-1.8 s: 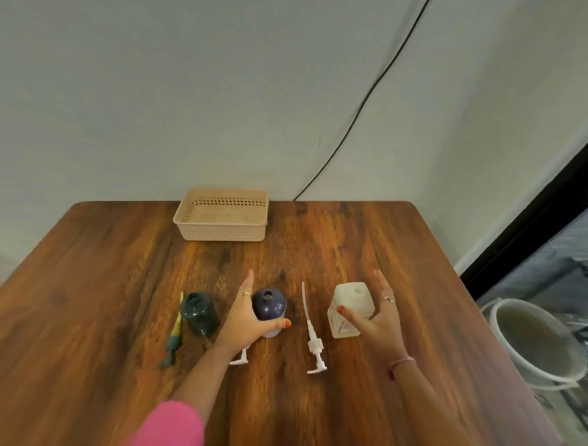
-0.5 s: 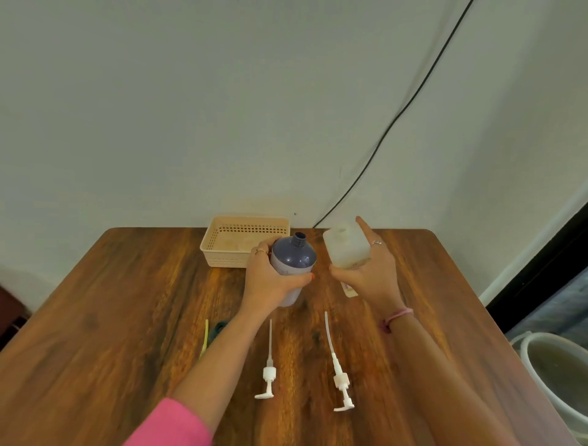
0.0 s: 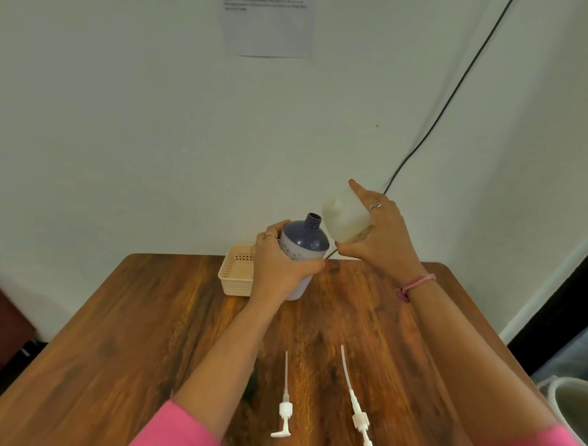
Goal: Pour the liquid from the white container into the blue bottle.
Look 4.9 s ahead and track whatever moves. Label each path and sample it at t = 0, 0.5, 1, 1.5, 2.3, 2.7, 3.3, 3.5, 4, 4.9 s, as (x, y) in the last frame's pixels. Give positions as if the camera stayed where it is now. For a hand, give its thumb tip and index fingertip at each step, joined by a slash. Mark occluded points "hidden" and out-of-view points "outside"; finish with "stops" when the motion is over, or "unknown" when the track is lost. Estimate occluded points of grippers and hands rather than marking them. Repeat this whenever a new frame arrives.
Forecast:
white plastic container: (358, 222) (351, 208) (355, 201) (353, 197) (352, 191) (351, 189) (351, 189) (351, 187) stops
blue bottle with white label: (301, 255) (294, 245) (290, 244) (289, 243) stops
left hand: (328, 260)/(291, 221) (321, 250)/(284, 213) (317, 250)/(280, 212) stops
right hand: (337, 244)/(354, 182) (336, 234)/(339, 168) (336, 231)/(336, 164) (335, 228)/(333, 162) (335, 220)/(330, 156) (336, 218)/(328, 156) (336, 218)/(326, 157) (335, 217)/(325, 157) (337, 215)/(326, 153) (341, 216)/(326, 154)

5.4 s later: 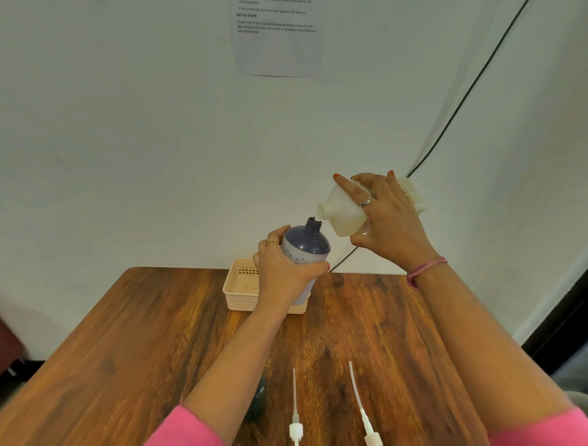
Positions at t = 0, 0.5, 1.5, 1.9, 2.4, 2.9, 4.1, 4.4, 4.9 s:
white plastic container: (371, 204) (373, 204) (376, 203) (376, 205) (378, 203) (378, 204) (378, 242) (396, 276) (416, 344)
blue bottle with white label: (303, 259) (305, 259) (307, 262) (309, 264) (309, 265) (309, 266) (323, 274) (335, 300) (339, 357)
left hand: (334, 265)/(294, 226) (335, 265)/(295, 228) (337, 266)/(297, 229) (337, 268)/(297, 231) (339, 269)/(298, 232) (339, 271)/(297, 234) (349, 281)/(313, 244) (358, 310)/(325, 271) (358, 371)/(328, 331)
right hand: (355, 232)/(341, 174) (357, 232)/(343, 175) (360, 231)/(345, 176) (359, 232)/(344, 177) (361, 230)/(346, 176) (360, 232)/(345, 177) (362, 263)/(374, 204) (378, 293)/(399, 238) (397, 359)/(423, 312)

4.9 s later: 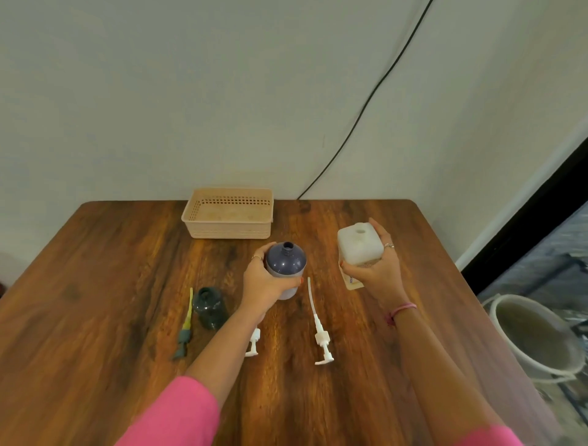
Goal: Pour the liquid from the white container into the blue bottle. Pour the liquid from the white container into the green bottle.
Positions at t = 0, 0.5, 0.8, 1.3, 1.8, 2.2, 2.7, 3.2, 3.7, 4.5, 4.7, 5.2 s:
white plastic container: (359, 253) (359, 290) (358, 298) (359, 299) (357, 299) (357, 299) (335, 242) (308, 167) (296, 111) (299, 88) (301, 87) (302, 84)
blue bottle with white label: (286, 269) (288, 296) (285, 302) (282, 305) stops
translucent green bottle: (210, 308) (210, 308) (210, 308) (210, 308) (210, 308) (206, 302) (214, 251) (231, 193) (228, 159) (225, 148) (226, 149) (221, 150)
left hand: (303, 280)/(276, 247) (305, 304)/(277, 277) (303, 311)/(274, 285) (290, 322)/(255, 281) (223, 312)/(183, 280) (224, 312)/(195, 290) (236, 262)/(206, 234) (256, 205)/(223, 168) (257, 176)/(220, 132) (253, 163)/(216, 120) (253, 162)/(217, 121) (251, 164)/(212, 122)
right hand: (340, 267)/(369, 223) (344, 302)/(369, 267) (342, 309)/(366, 276) (344, 311)/(369, 279) (343, 310)/(367, 280) (343, 308)/(365, 282) (318, 253)/(346, 218) (293, 189)/(308, 122) (288, 148)/(278, 66) (289, 130)/(259, 52) (290, 127)/(260, 51) (292, 125)/(259, 47)

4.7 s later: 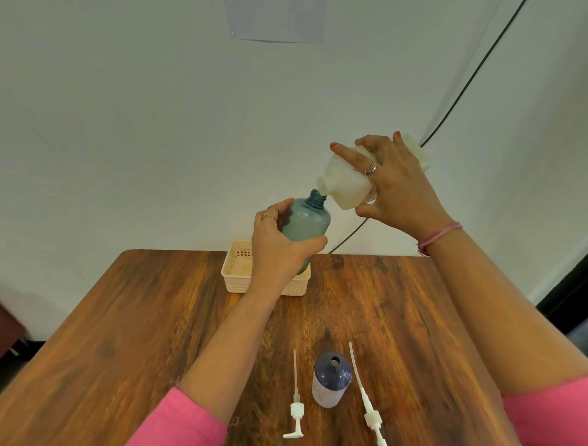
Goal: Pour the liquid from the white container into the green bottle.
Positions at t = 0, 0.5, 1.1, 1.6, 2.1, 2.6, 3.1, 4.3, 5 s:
white plastic container: (373, 172) (375, 170) (376, 167) (377, 166) (376, 165) (375, 162) (374, 162) (373, 157) (372, 153)
translucent green bottle: (305, 227) (303, 229) (304, 232) (305, 233) (303, 234) (302, 234) (302, 234) (303, 239) (304, 240)
left hand: (327, 239)/(292, 199) (326, 241)/(290, 201) (326, 243)/(292, 204) (327, 244)/(292, 205) (324, 244)/(290, 207) stops
right hand: (357, 204)/(339, 143) (359, 203)/(340, 141) (362, 198)/(340, 138) (361, 196)/(339, 138) (361, 195)/(337, 138) (360, 191)/(335, 139) (360, 190)/(333, 140) (357, 184)/(329, 140) (356, 175)/(326, 140)

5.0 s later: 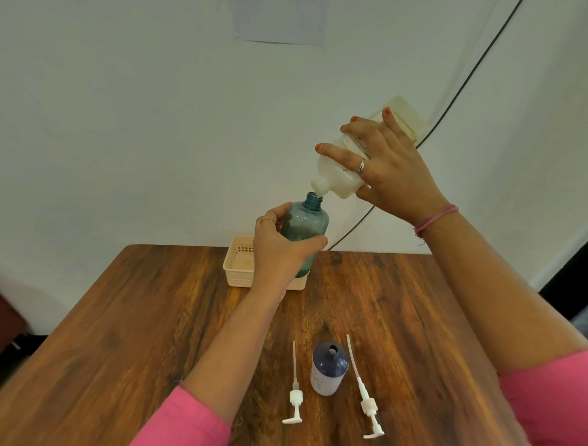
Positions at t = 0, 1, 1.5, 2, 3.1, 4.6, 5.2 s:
white plastic container: (369, 149) (363, 143) (361, 143) (364, 155) (378, 241) (402, 335) (411, 359)
translucent green bottle: (305, 231) (302, 233) (302, 234) (300, 237) (292, 266) (261, 356) (262, 359)
left hand: (326, 239)/(291, 204) (325, 240)/(289, 205) (324, 241)/(287, 207) (322, 244)/(286, 209) (311, 276)/(281, 244) (281, 369)/(244, 343) (279, 387)/(242, 366)
right hand: (354, 170)/(327, 136) (347, 154)/(317, 138) (345, 155)/(314, 141) (350, 168)/(323, 143) (356, 261)/(386, 216) (385, 342)/(414, 319) (396, 365)/(424, 346)

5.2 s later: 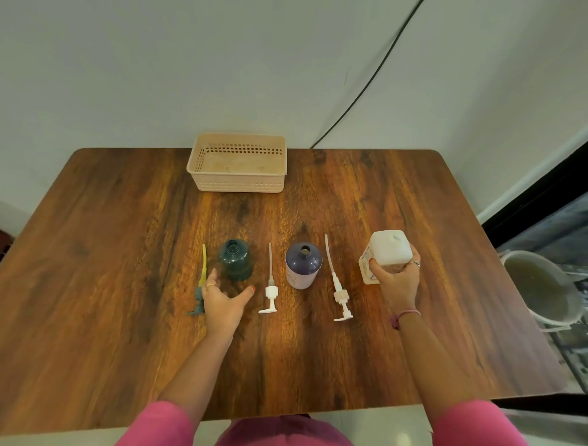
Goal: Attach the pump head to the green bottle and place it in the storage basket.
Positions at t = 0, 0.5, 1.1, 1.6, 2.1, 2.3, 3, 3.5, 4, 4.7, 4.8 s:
translucent green bottle: (236, 259) (236, 259) (236, 259) (236, 259) (236, 259) (236, 259) (235, 257) (230, 232) (235, 191) (250, 168) (253, 162)
green pump head with yellow tube: (200, 288) (200, 288) (201, 288) (205, 279) (214, 231) (223, 219) (267, 207) (288, 159) (288, 88) (274, 58) (266, 70)
left hand: (253, 285)/(215, 268) (251, 293)/(214, 275) (211, 296)/(182, 292) (210, 280)/(205, 286) (215, 237)/(210, 239) (223, 239)/(213, 227) (249, 275)/(225, 243) (247, 244)/(221, 222) (254, 208)/(222, 182) (271, 182)/(239, 148) (273, 179)/(239, 145)
right hand: (370, 262)/(402, 243) (369, 265)/(414, 243) (340, 257)/(370, 233) (264, 262)/(259, 243) (218, 250)/(204, 226) (218, 241)/(203, 223) (269, 214)/(259, 191) (278, 164)/(284, 141) (276, 94)/(282, 69) (255, 71)/(262, 42) (249, 81)/(255, 52)

